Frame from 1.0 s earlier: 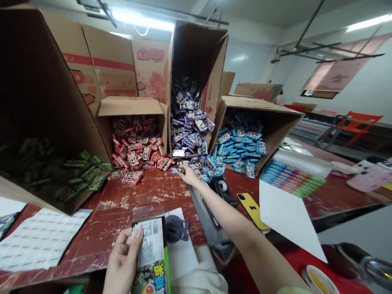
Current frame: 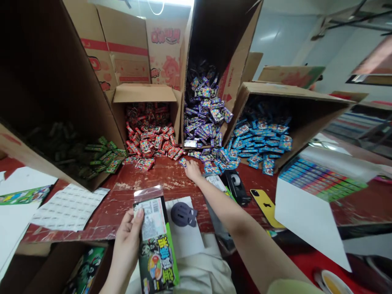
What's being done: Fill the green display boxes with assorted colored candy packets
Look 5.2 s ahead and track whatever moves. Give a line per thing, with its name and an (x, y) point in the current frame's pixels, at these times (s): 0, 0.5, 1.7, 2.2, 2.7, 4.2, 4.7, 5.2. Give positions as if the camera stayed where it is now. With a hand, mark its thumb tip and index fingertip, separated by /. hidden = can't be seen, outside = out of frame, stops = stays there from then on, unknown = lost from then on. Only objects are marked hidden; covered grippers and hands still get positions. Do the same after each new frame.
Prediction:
green display box: (156, 243) (157, 252) (149, 253) (146, 246) (143, 239) (124, 241) (151, 263) (157, 278)
purple candy packet: (184, 163) (186, 180) hidden hidden hidden hidden hidden hidden
red candy packet: hidden hidden hidden (148, 166) (150, 174) hidden hidden hidden
red candy packet: (145, 163) (145, 163) (145, 163) (142, 174) (137, 184) stops
green candy packet: hidden hidden hidden hidden hidden (113, 167) (159, 181) (161, 212)
left hand: (143, 212)/(143, 211) (149, 215)/(150, 212) (139, 220)/(144, 215) unknown
right hand: (184, 168)/(184, 163) (186, 176)/(188, 176) (146, 185)/(147, 186) (146, 181)/(147, 168) (143, 174)/(148, 165) (116, 164)/(114, 164) (161, 181)/(161, 175) (167, 211)/(162, 202)

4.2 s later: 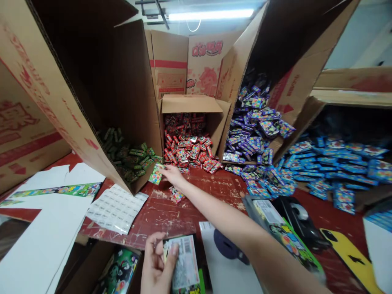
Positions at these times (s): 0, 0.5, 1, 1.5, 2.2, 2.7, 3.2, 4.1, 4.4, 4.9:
green display box: (183, 270) outside outside outside outside outside outside outside outside outside
green candy packet: (156, 174) (223, 205) (228, 245) (225, 253) hidden hidden hidden hidden hidden hidden
left hand: (177, 243)/(164, 233) (211, 254)/(194, 233) (221, 272)/(203, 249) (218, 274)/(203, 234) (211, 275)/(199, 249) (232, 235)/(219, 226) (224, 236)/(221, 243) (207, 240)/(203, 242) (215, 237)/(211, 242) (213, 237)/(210, 241)
right hand: (160, 171)/(157, 171) (231, 207)/(222, 196) (237, 247)/(225, 231) (236, 262)/(221, 237) (229, 270)/(225, 255) unknown

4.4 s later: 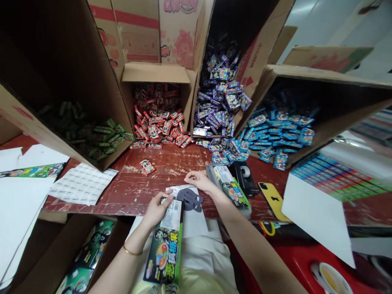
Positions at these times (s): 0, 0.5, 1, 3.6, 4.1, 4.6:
green display box: (165, 241) (164, 239) (163, 246) hidden hidden (176, 224)
left hand: (173, 195)/(171, 199) (173, 195)/(171, 199) (174, 207)/(165, 200) unknown
right hand: (182, 181)/(182, 179) (179, 185)/(175, 173) (172, 199)/(173, 180) (201, 189)/(208, 163) unknown

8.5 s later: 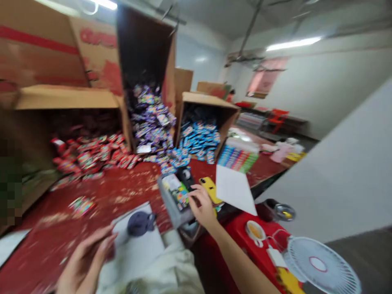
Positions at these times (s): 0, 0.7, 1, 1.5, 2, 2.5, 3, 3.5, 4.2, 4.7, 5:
green display box: (177, 191) (176, 199) (179, 193) (158, 245) outside outside (108, 291) (134, 249) (109, 244) (92, 259) (85, 263)
left hand: (105, 246)/(104, 233) (186, 233)/(186, 208) (182, 222)/(181, 196) (158, 234)/(157, 215) (153, 255)/(153, 265) (141, 249)/(137, 263) (108, 235)/(113, 244) (121, 229)/(120, 232) (99, 221)/(102, 233) (86, 239)/(90, 240) (92, 233)/(94, 237)
right hand: (191, 199)/(188, 198) (160, 185)/(162, 180) (167, 179)/(171, 174) (156, 224)/(159, 226) (152, 251)/(157, 256) (140, 235)/(144, 234) (122, 260)/(138, 256) (148, 220)/(135, 230) (156, 175)/(159, 172) (165, 170)/(168, 169) (165, 169)/(165, 164)

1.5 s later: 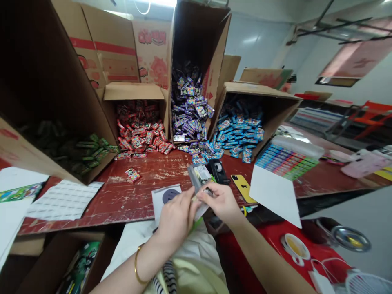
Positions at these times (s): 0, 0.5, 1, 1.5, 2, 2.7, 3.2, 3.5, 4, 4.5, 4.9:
green display box: (199, 207) (181, 249) (181, 236) (166, 221) (178, 208) (161, 200) (146, 209) (145, 208) (138, 201) (152, 217) (156, 226)
blue candy packet: hidden hidden hidden hidden hidden hidden (197, 159) (196, 154) (169, 169) (171, 162) (172, 178)
left hand: (196, 203)/(195, 189) (191, 216)/(190, 224) (182, 209)/(178, 219) (163, 191)/(163, 200) (168, 192)/(166, 195) (153, 182)/(152, 192) (141, 194)/(142, 196) (147, 190)/(145, 195) (131, 176)/(135, 184) (149, 187)/(147, 196) (156, 193)/(152, 203)
right hand: (195, 194)/(197, 198) (192, 212)/(196, 217) (186, 197)/(188, 198) (171, 210)/(179, 214) (187, 192)/(175, 197) (190, 161)/(192, 159) (198, 159)/(200, 159) (198, 157)/(198, 153) (174, 170)/(174, 169) (171, 163)/(177, 153) (168, 178)/(164, 170)

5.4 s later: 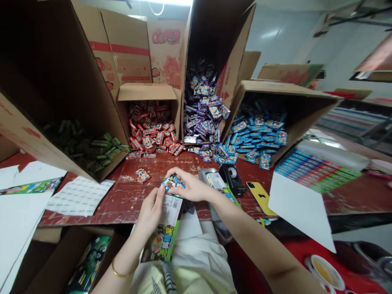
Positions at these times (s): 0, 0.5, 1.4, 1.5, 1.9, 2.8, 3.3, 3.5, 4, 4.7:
green display box: (163, 229) (165, 240) (167, 240) (167, 240) (155, 238) (160, 230) (158, 239) (156, 239) (159, 216) (158, 230)
blue candy packet: (173, 185) (169, 199) (181, 206) (179, 205) (153, 206) (161, 201) (161, 201) (158, 203) hidden hidden
purple candy packet: hidden hidden hidden hidden hidden hidden (191, 148) (191, 148) (202, 148) (185, 167)
left hand: (163, 188)/(169, 194) (158, 200)/(166, 197) (164, 208)/(169, 214) (163, 207)/(168, 212) (150, 208)/(154, 210) (160, 203)/(155, 202) (161, 208)/(154, 205) (161, 208)/(154, 206) (161, 203)/(150, 196) (161, 204)/(151, 196)
right hand: (170, 189)/(167, 178) (159, 198)/(165, 200) (162, 204)/(165, 205) (162, 205)/(164, 205) (162, 205)/(163, 205) (170, 204)/(171, 197) (174, 212)/(176, 199) (172, 211)/(174, 202) (194, 156)/(197, 153) (189, 167)/(186, 169)

